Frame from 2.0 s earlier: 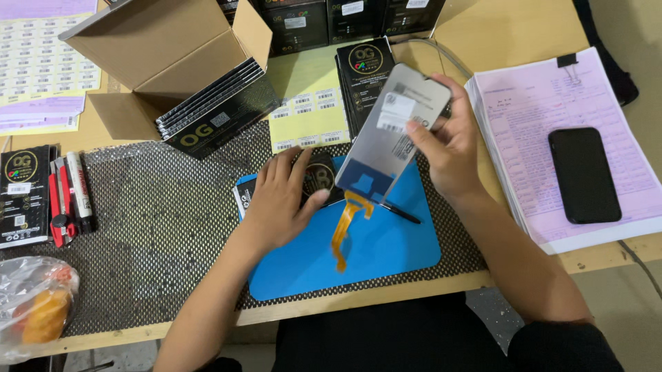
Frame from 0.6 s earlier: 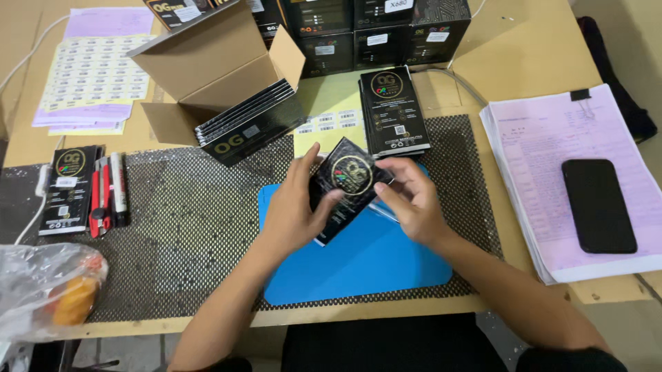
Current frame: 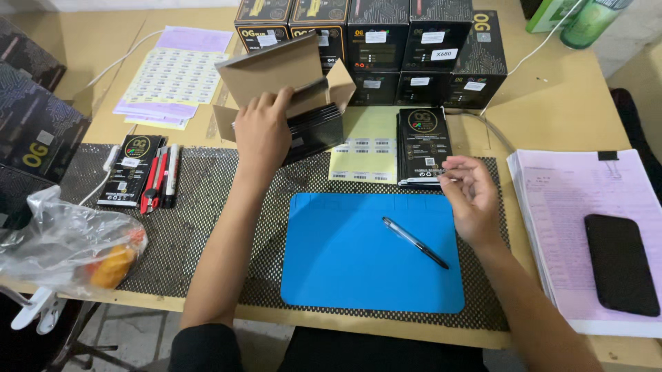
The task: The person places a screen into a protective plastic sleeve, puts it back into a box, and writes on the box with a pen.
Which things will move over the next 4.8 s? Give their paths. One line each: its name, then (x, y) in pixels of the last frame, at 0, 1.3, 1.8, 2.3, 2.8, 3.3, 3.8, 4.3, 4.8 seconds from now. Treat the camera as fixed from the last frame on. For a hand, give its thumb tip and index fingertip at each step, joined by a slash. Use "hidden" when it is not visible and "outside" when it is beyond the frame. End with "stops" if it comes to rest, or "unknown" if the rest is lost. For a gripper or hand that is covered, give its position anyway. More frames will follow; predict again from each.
black OG protective sleeve: hidden (352, 179) (369, 197) (357, 190) (357, 185) stops
phone screen with orange flex cable: hidden hidden hidden (468, 163) (426, 221) (373, 168) (408, 161) (404, 164) (397, 168)
left hand: (281, 108)/(287, 94) (375, 220)/(337, 153) (380, 212)/(384, 183) (381, 217)/(365, 174) (396, 232)/(409, 235) (375, 220)/(371, 193) (388, 242)/(397, 233) (375, 233)/(375, 260) (389, 244)/(393, 237)
right hand: (443, 178)/(450, 160) (372, 249)/(367, 222) (411, 208)/(413, 204) (535, 154)/(509, 148) (454, 185)/(434, 206) (408, 216)/(399, 199) (426, 220)/(421, 200) (422, 220)/(418, 200) (411, 222)/(407, 201)

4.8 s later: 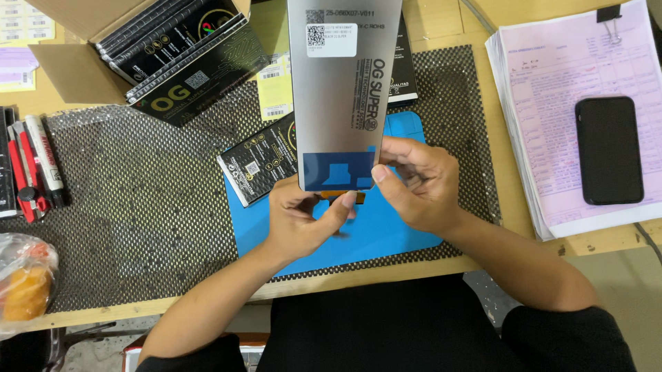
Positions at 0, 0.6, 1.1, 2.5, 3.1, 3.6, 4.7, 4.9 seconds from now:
phone screen with orange flex cable: (341, 93) (369, 69) (432, 25) (359, 77) (459, 31) (349, 74) (324, 120) (327, 156)
left hand: (350, 201)/(353, 191) (355, 183)/(366, 181) (373, 200)/(366, 166) (355, 211)/(358, 195) (378, 236)/(381, 218) (357, 190)/(376, 206) (339, 191)/(351, 196) (327, 193)/(344, 196)
right hand: (373, 167)/(364, 140) (387, 149)/(384, 121) (440, 94)/(436, 70) (381, 152)/(377, 125) (473, 93)/(474, 60) (381, 145)/(371, 123) (363, 176)/(344, 154) (360, 184)/(335, 172)

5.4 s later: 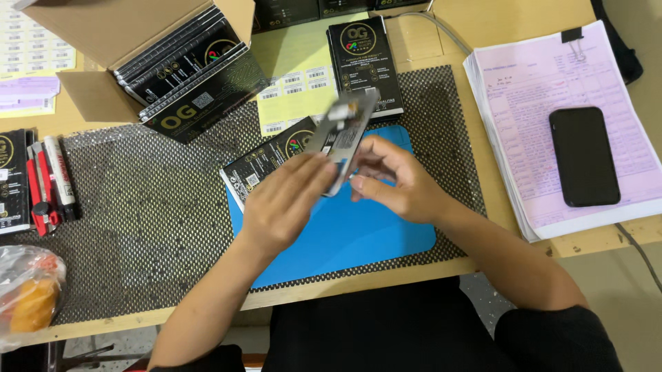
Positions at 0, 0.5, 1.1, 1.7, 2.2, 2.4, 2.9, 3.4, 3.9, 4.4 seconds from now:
phone screen with orange flex cable: (339, 143) (321, 113) (364, 141) (328, 100) (350, 119) (354, 122) (318, 97) (356, 144) (372, 181) (356, 171)
clear printed protective film: hidden (321, 113) (364, 141) (383, 180) (364, 197) (352, 199) (335, 194) (369, 141) (373, 171) (358, 165)
left hand: (322, 178)/(342, 167) (275, 143)/(273, 130) (354, 190)/(343, 156) (319, 187)/(300, 150) (320, 201)/(306, 148) (315, 200)/(303, 154) (307, 188)/(284, 146) (325, 183)/(322, 130) (307, 169)/(330, 162) (300, 154)/(321, 154)
right hand: (352, 182)/(343, 162) (389, 113)/(386, 106) (389, 136)/(389, 143) (458, 142)/(451, 143) (439, 155)/(439, 153) (423, 164)/(421, 162) (413, 173)/(408, 172) (433, 118)/(442, 128) (449, 125)/(458, 138) (436, 143)/(441, 152)

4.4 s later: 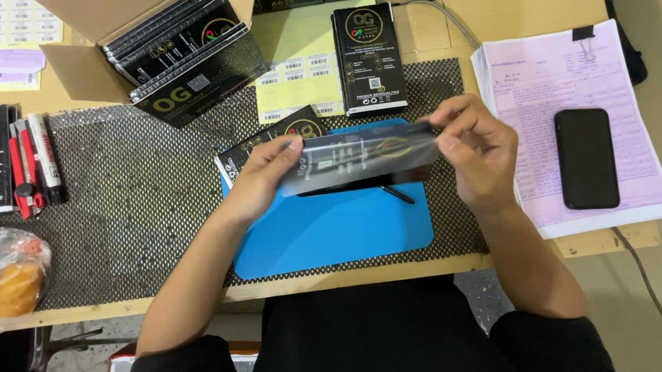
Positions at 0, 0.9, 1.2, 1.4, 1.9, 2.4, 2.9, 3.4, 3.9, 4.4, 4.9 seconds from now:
phone screen with orange flex cable: (357, 163) (353, 97) (359, 112) (360, 117) (351, 101) (357, 115) (366, 136) (398, 167) (320, 125) (223, 83) (240, 86)
clear printed protective film: (360, 157) (388, 164) (380, 137) (375, 130) (351, 101) (357, 115) (366, 136) hidden hidden hidden hidden
left hand: (299, 143)/(321, 144) (318, 175)/(307, 120) (329, 169)/(325, 130) (332, 173)/(326, 128) (321, 160)/(314, 121) (327, 170)/(321, 128) (320, 170)/(317, 126) (337, 186)/(375, 176) (315, 165)/(316, 131) (232, 118)/(226, 97) (245, 111)/(245, 101)
right hand: (443, 138)/(446, 147) (477, 117)/(467, 123) (468, 119)/(464, 127) (468, 108)/(462, 116) (351, 192)/(332, 171) (407, 125)/(400, 82) (436, 108)/(446, 79) (415, 152)/(435, 143) (407, 134)/(393, 130) (329, 108)/(333, 98) (311, 71)/(315, 67)

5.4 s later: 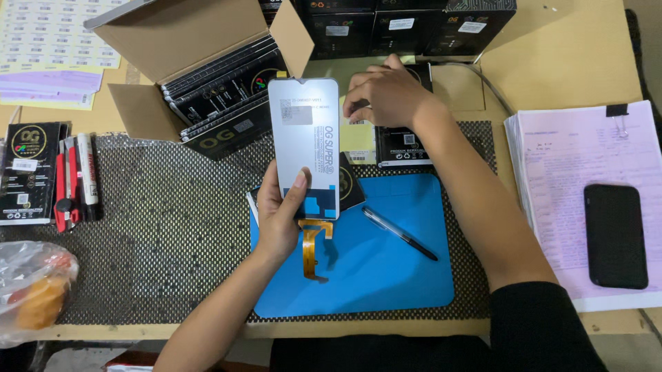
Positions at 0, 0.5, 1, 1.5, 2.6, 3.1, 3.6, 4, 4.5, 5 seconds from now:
phone screen with orange flex cable: (305, 149) (308, 151) (344, 171) (372, 194) (354, 213) (373, 221) (384, 248) (377, 265) stops
black and clear pen: (399, 234) (399, 234) (399, 234) (399, 234) (408, 238) (497, 189) (458, 216) (427, 245) (421, 252) (418, 255)
small white barcode sticker: hidden hidden (394, 123) (377, 186) (348, 201) (363, 208) (376, 240) (360, 259) stops
left hand: (302, 178)/(302, 153) (305, 181)/(304, 153) (348, 203)/(346, 181) (368, 230)/(366, 213) (319, 193)/(352, 196) (347, 204)/(350, 198) (362, 222)/(351, 242) (341, 251)/(301, 257) (348, 272)/(357, 234) (349, 274)/(357, 233)
right hand: (352, 120)/(349, 117) (368, 116)/(342, 112) (394, 122)/(383, 108) (383, 187)/(391, 147) (412, 264)/(431, 245) (442, 206)/(453, 204) (400, 230)/(410, 222) (374, 247)/(391, 254) (371, 239)/(387, 253) (371, 237)/(386, 253)

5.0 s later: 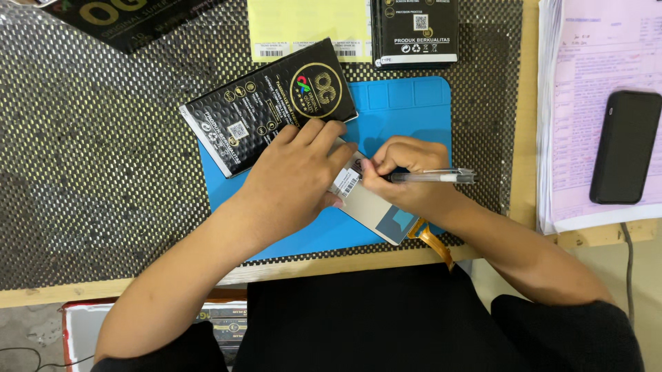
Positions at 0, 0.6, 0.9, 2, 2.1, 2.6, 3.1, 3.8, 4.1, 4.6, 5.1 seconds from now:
black OG protective sleeve: (267, 106) (267, 106) (267, 106) (267, 106) (267, 106) (273, 118) (328, 144) (339, 127) (280, 28) outside hidden
phone screen with orange flex cable: (367, 196) (367, 195) (367, 194) (390, 201) (388, 196) (451, 116) (482, 48) hidden hidden hidden hidden
black and clear pen: (419, 177) (420, 177) (422, 174) (452, 186) stops
small white barcode sticker: (350, 183) (349, 183) (349, 182) (365, 198) (366, 197) (460, 91) (520, 31) hidden hidden hidden hidden
left hand: (333, 203)/(343, 153) (333, 204)/(341, 155) (333, 204)/(341, 155) (367, 187)/(376, 154) (373, 183)/(372, 131) (321, 159)/(280, 59) (376, 180)/(349, 88) (372, 166)/(345, 57) (253, 63)/(242, 27) outside (380, 26)/(339, 14)
right hand: (362, 158)/(382, 177) (364, 157)/(383, 176) (365, 153)/(385, 174) (387, 190)/(363, 142) (394, 187)/(373, 123) (477, 108)/(532, 34) (520, 68)/(603, 12) (384, 133)/(387, 101) (419, 126)/(420, 88) (431, 120)/(410, 115) (414, 121)/(403, 114)

